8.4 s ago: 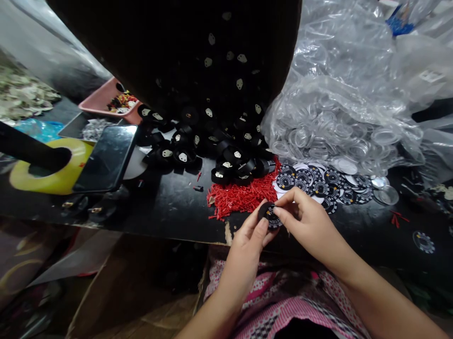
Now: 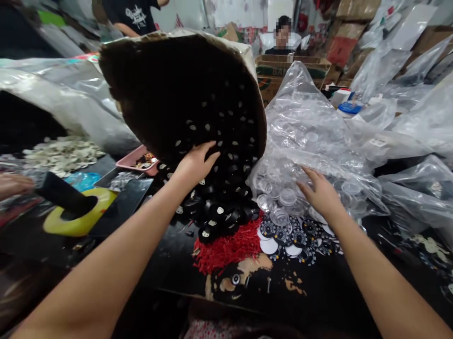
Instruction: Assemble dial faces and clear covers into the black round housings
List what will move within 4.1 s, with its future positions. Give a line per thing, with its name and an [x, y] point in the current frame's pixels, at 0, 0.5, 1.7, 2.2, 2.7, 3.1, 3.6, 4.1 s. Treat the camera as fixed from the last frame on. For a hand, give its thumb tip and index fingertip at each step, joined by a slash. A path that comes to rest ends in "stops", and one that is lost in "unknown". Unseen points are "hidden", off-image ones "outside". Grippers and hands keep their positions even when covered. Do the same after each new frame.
black round housing: hidden hidden [260, 269] [260, 267] [259, 267] [260, 274] [258, 273] [237, 292]
black printed dial face: hidden hidden [270, 270] [277, 260] [271, 270] [264, 277] [261, 277] [240, 296]
left hand: [216, 158]/[214, 148] [235, 221]/[235, 210] [258, 286]/[262, 271] [251, 266]/[257, 254] [253, 267]/[261, 254] [265, 282]/[266, 261] [261, 278]/[265, 262] [242, 297]/[245, 278]
right hand: [298, 182]/[300, 174] [281, 254]/[274, 240] [274, 260]/[267, 263] [275, 257]/[274, 252] [273, 262]/[274, 261] [270, 269]/[273, 269] [268, 276]/[264, 276] [279, 281]/[275, 285]

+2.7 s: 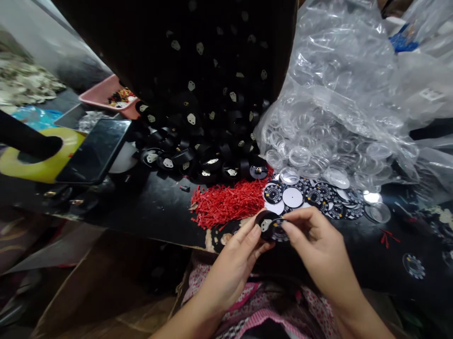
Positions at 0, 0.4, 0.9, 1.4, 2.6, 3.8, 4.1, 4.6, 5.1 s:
black round housing: [266, 225] [267, 232] [264, 230] [239, 245] hidden [268, 253] [249, 250] [235, 229] [237, 228]
black printed dial face: [280, 229] [271, 235] [267, 234] [243, 249] hidden [272, 258] [252, 254] [236, 230] [239, 229]
left hand: [260, 224]/[269, 213] [273, 239]/[273, 219] [266, 235]/[270, 221] [245, 250]/[248, 234] unknown
right hand: [284, 222]/[284, 221] [278, 228]/[282, 228] [276, 234]/[271, 234] [286, 239]/[281, 242] [275, 228]/[276, 229] [278, 250]/[271, 240] [261, 243]/[251, 237] [260, 223]/[255, 220] [259, 222]/[259, 226]

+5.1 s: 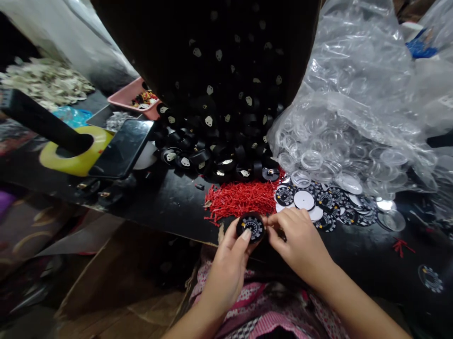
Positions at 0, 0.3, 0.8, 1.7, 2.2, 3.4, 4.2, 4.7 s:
black round housing: [250, 227] [250, 230] [266, 225] [267, 229] hidden [275, 239] hidden hidden
black printed dial face: [251, 228] [252, 231] [269, 226] [270, 231] hidden hidden hidden hidden
small red needle: [265, 219] [269, 226] [269, 231] [268, 231] hidden hidden hidden hidden
black round housing: hidden hidden hidden hidden hidden hidden [176, 167] [182, 177]
left hand: [246, 227]/[248, 218] [247, 228]/[247, 213] [268, 231]/[268, 217] [268, 237]/[266, 216] unknown
right hand: [270, 223]/[270, 227] [274, 228]/[275, 234] [277, 232]/[275, 240] [277, 234]/[273, 237] [287, 209]/[285, 209] [286, 218]/[284, 240] [246, 256]/[238, 259] [283, 205]/[282, 190]

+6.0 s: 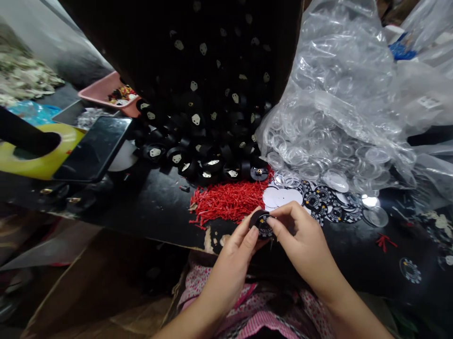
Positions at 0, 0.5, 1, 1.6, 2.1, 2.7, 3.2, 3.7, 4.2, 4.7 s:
black round housing: [261, 224] [261, 257] [232, 235] [242, 234] [253, 228] [253, 237] [259, 233] [256, 226] [254, 230] [261, 243]
black printed dial face: [265, 225] [248, 230] [232, 235] [243, 235] [256, 229] [259, 232] [262, 235] [258, 227] [254, 232] hidden
small red needle: hidden hidden [255, 222] [260, 232] [258, 234] hidden hidden [258, 227] hidden hidden
clear round cover: hidden hidden hidden hidden hidden hidden hidden [286, 179] [255, 227] [262, 241]
left hand: [256, 226]/[260, 211] [261, 265]/[268, 243] [234, 232]/[237, 224] [241, 232]/[244, 222] [256, 232]/[257, 217] [256, 243]/[256, 228] [253, 230]/[259, 219] [249, 227]/[253, 212] [256, 227]/[259, 212] [266, 247]/[269, 221]
right hand: [271, 219]/[270, 219] [276, 255]/[269, 247] [262, 227]/[262, 234] [265, 235]/[265, 238] [264, 235]/[262, 244] [263, 241]/[270, 259] [267, 231]/[266, 241] [286, 182]/[283, 173] [265, 225]/[252, 210] [271, 215]/[269, 236]

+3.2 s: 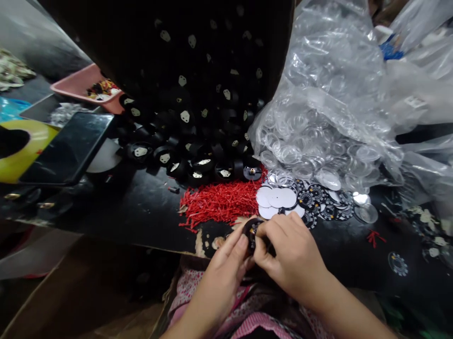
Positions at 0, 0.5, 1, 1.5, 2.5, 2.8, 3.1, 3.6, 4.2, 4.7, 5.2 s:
black round housing: [254, 234] [251, 227] [249, 231] [256, 244] hidden hidden hidden hidden hidden hidden hidden
clear round cover: hidden [281, 178] [250, 228] [257, 242] hidden hidden hidden hidden hidden hidden hidden
black round housing: hidden [175, 168] [175, 168] [175, 168] [164, 168] [194, 213] [238, 221] [252, 223] [257, 229] [250, 253] [196, 243]
black printed dial face: hidden hidden hidden hidden hidden hidden [265, 221] [265, 225] [264, 232] [254, 256] [204, 243]
left hand: [247, 231]/[254, 219] [244, 228]/[248, 212] [250, 228]/[254, 212] [261, 248]/[264, 221] [181, 168]/[163, 155] [187, 204]/[205, 201] [247, 224]/[242, 207] [253, 224]/[255, 210] [263, 235]/[262, 212] [249, 258]/[255, 236] [205, 239]/[205, 234]
right hand: [262, 231]/[261, 242] [281, 181]/[278, 171] [260, 226]/[247, 210] [266, 215]/[264, 237] [261, 220]/[256, 227] [277, 203]/[273, 191] [272, 214]/[264, 212] [273, 218]/[267, 218] [268, 221]/[272, 226] [264, 250]/[254, 240] [238, 222]/[239, 226]

